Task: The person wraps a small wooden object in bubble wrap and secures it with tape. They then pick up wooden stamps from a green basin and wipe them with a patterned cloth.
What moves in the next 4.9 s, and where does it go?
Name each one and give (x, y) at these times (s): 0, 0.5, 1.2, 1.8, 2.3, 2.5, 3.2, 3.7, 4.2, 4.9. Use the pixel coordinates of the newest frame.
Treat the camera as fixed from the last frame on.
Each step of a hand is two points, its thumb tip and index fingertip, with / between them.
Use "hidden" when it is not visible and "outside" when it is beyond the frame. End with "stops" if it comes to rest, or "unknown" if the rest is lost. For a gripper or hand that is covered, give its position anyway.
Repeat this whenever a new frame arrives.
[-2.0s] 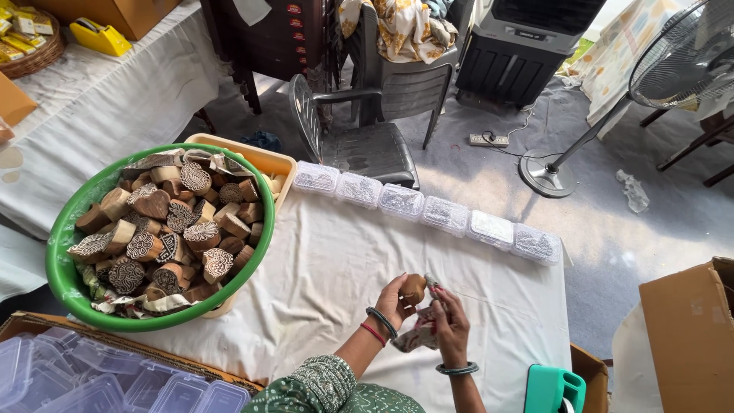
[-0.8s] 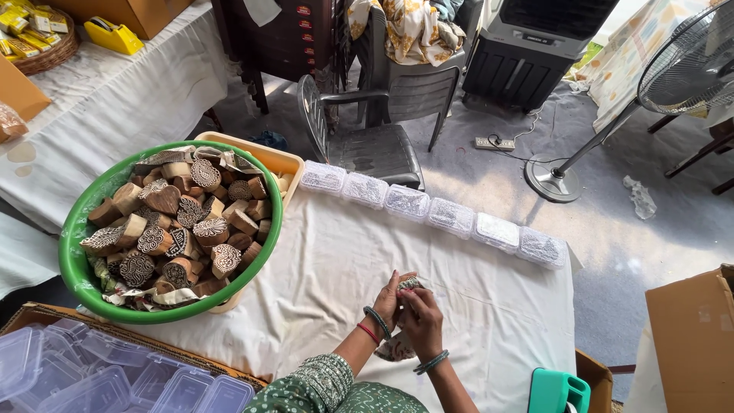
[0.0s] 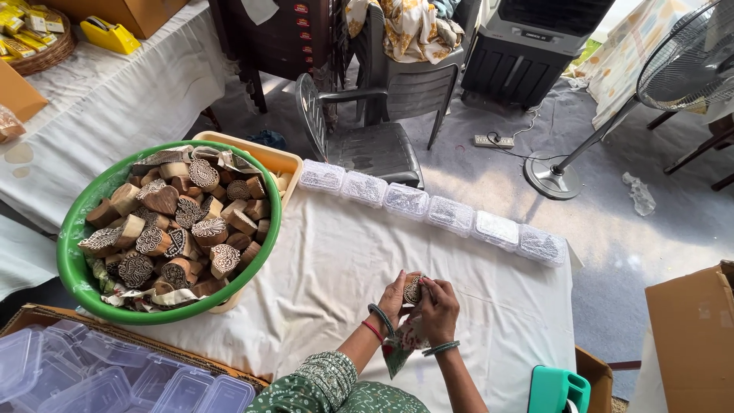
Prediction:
heart-shaped carved wooden stamp: (413, 289) (409, 279) (414, 300) (406, 277) (411, 295) (413, 303) (416, 318) (418, 307) (411, 302) (416, 310)
patterned floral cloth: (405, 341) (398, 343) (407, 345) (411, 347) (407, 359) (412, 354) (422, 359) (413, 357) (408, 346) (410, 348)
left hand: (400, 268)/(420, 272) (397, 267)/(416, 269) (411, 283)/(419, 280) (396, 267)/(402, 263) (405, 287)/(404, 280) (408, 292)/(408, 286) (408, 299)/(411, 292) (423, 320)/(406, 268) (401, 289)/(417, 279) (413, 298)/(421, 286)
right hand: (422, 287)/(421, 278) (406, 299)/(404, 289) (427, 297)/(427, 290) (429, 296)/(430, 290) (423, 321)/(418, 305) (428, 328)/(424, 308) (440, 319)/(439, 305) (429, 322)/(424, 308) (412, 314)/(421, 295) (419, 323)/(431, 309)

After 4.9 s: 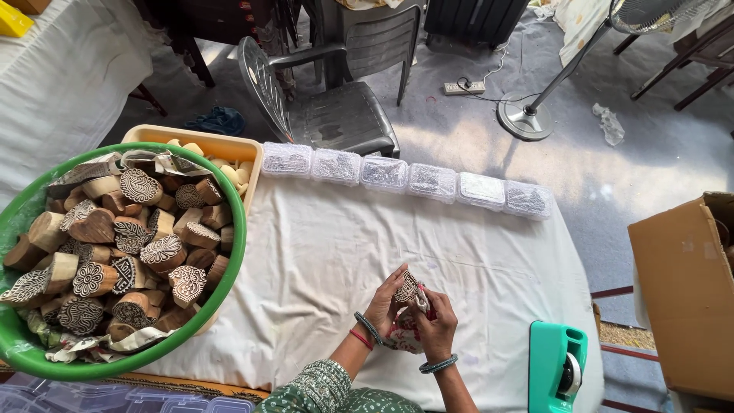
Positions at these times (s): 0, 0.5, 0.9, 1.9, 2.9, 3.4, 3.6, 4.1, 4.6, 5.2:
heart-shaped carved wooden stamp: (407, 289) (400, 277) (402, 272) (416, 291) (414, 273) (415, 279) (417, 290) (418, 296) (405, 282) (405, 295)
patterned floral cloth: (406, 330) (399, 323) (403, 317) (422, 340) (421, 326) (409, 328) (424, 328) (429, 340) (434, 344) (436, 343)
left hand: (402, 278)/(408, 262) (393, 276)/(399, 261) (396, 272)/(400, 258) (409, 289)/(411, 272) (416, 280)/(407, 259) (413, 287)/(405, 257) (413, 297)/(397, 258) (409, 296)/(410, 280) (399, 286)/(393, 268) (384, 277)/(410, 280)
right hand: (411, 303)/(422, 287) (406, 291)/(415, 276) (409, 286)/(418, 270) (422, 307)/(432, 279) (431, 291)/(438, 269) (426, 302)/(425, 288) (447, 295)/(449, 277) (432, 288)/(426, 282) (436, 297)/(435, 286) (432, 291)/(430, 279)

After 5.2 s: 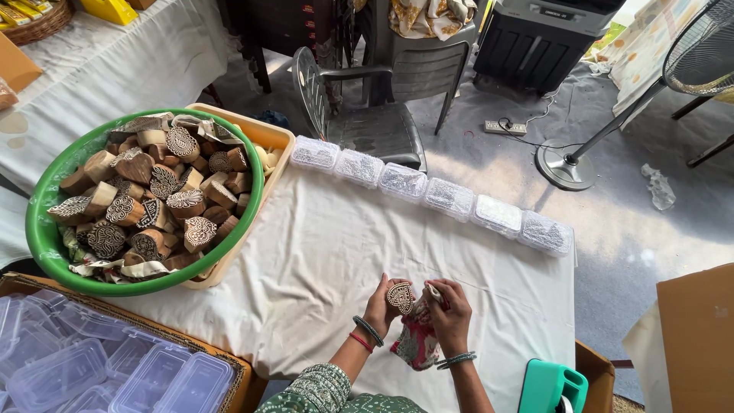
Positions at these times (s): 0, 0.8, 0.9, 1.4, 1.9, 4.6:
heart-shaped carved wooden stamp: (400, 296) (396, 284) (400, 282) (400, 285) (418, 305) (450, 290)
patterned floral cloth: (417, 338) (420, 339) (424, 336) (406, 355) (409, 353) hidden
paisley-shaped carved wooden stamp: (147, 244) (147, 244) (147, 244) (147, 244) (147, 244) (306, 276)
left hand: (383, 274)/(409, 282) (380, 267)/(399, 273) (387, 268)/(401, 271) (388, 274)/(395, 272) (414, 306)/(409, 287) (295, 259)/(311, 266)
right hand: (425, 293)/(426, 281) (427, 315)/(420, 298) (435, 301)/(434, 290) (408, 351)/(407, 329) (411, 321)/(420, 286) unknown

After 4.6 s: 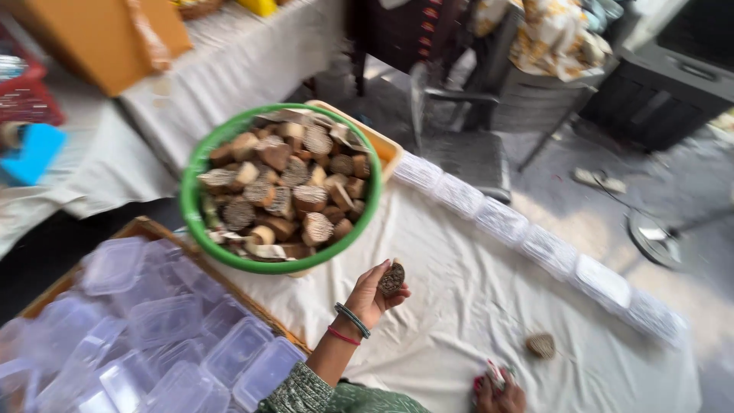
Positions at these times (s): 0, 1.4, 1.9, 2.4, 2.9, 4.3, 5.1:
patterned floral cloth: hidden (472, 303) (480, 296) (489, 317) (469, 316) (494, 309) (486, 316)
paisley-shaped carved wooden stamp: (391, 279) (461, 295) (468, 293) (462, 283) (457, 299) (469, 305) (470, 299)
left hand: (384, 260)/(395, 269) (458, 276)/(474, 285) (467, 274)/(480, 286) (472, 292)/(471, 273) (467, 316)/(467, 289) (470, 308)/(472, 305) (470, 297)/(470, 296)

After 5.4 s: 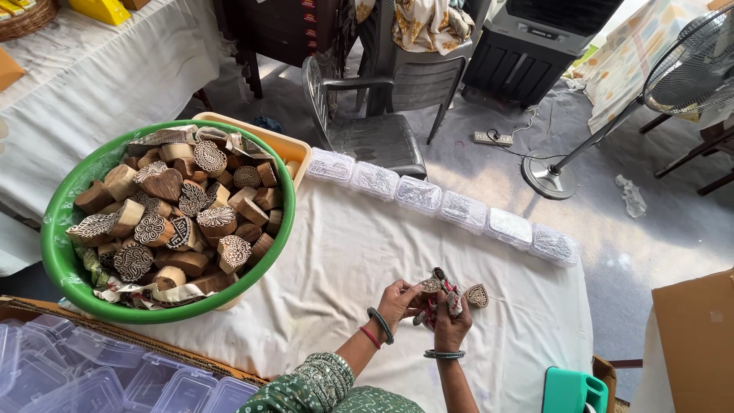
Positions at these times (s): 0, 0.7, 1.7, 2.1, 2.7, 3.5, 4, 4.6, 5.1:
patterned floral cloth: (440, 299) (432, 316) (447, 340) (446, 342) (420, 338) (459, 333) (446, 316) (449, 304) (445, 318)
paisley-shaped carved wooden stamp: (428, 286) (432, 296) (432, 322) (423, 316) (413, 308) (418, 309) (429, 302) (440, 313) (428, 301)
left hand: (420, 286)/(416, 289) (428, 295)/(422, 292) (432, 310)/(432, 307) (408, 297)/(426, 295) (407, 294)/(420, 300) (409, 283)/(424, 302) (429, 298)/(434, 303) (439, 309)/(426, 277) (427, 294)/(409, 272)
right hand: (442, 292)/(443, 290) (434, 306)/(429, 300) (446, 326)/(444, 319) (446, 332)/(445, 319) (415, 350)/(416, 325) (459, 326)/(460, 314) (443, 310)/(448, 297) (448, 293)/(444, 285) (445, 308)/(445, 295)

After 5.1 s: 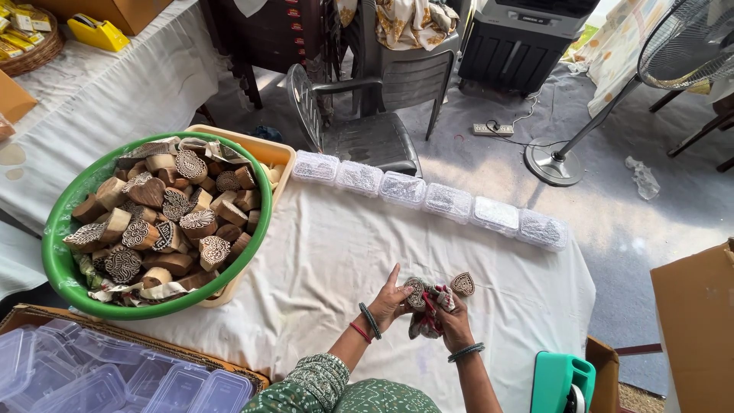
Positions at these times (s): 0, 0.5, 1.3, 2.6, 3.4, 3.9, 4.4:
patterned floral cloth: (432, 310) (433, 292) (441, 308) (432, 305) (431, 306) (422, 314) (431, 297)
paisley-shaped carved wooden stamp: (414, 294) (425, 300) (413, 285) (426, 283) (422, 279) (420, 280) (419, 290)
left hand: (412, 287)/(397, 266) (420, 289)/(409, 258) (412, 283)/(414, 272) (414, 273)/(411, 276) (418, 287)/(412, 284) (418, 285)/(411, 279) (418, 287)/(418, 282)
right hand: (432, 300)/(432, 287) (431, 278)/(425, 272) (438, 297)/(440, 286) (425, 298)/(433, 276) (425, 297)/(435, 284) (416, 309)/(422, 299) (428, 290)/(435, 276)

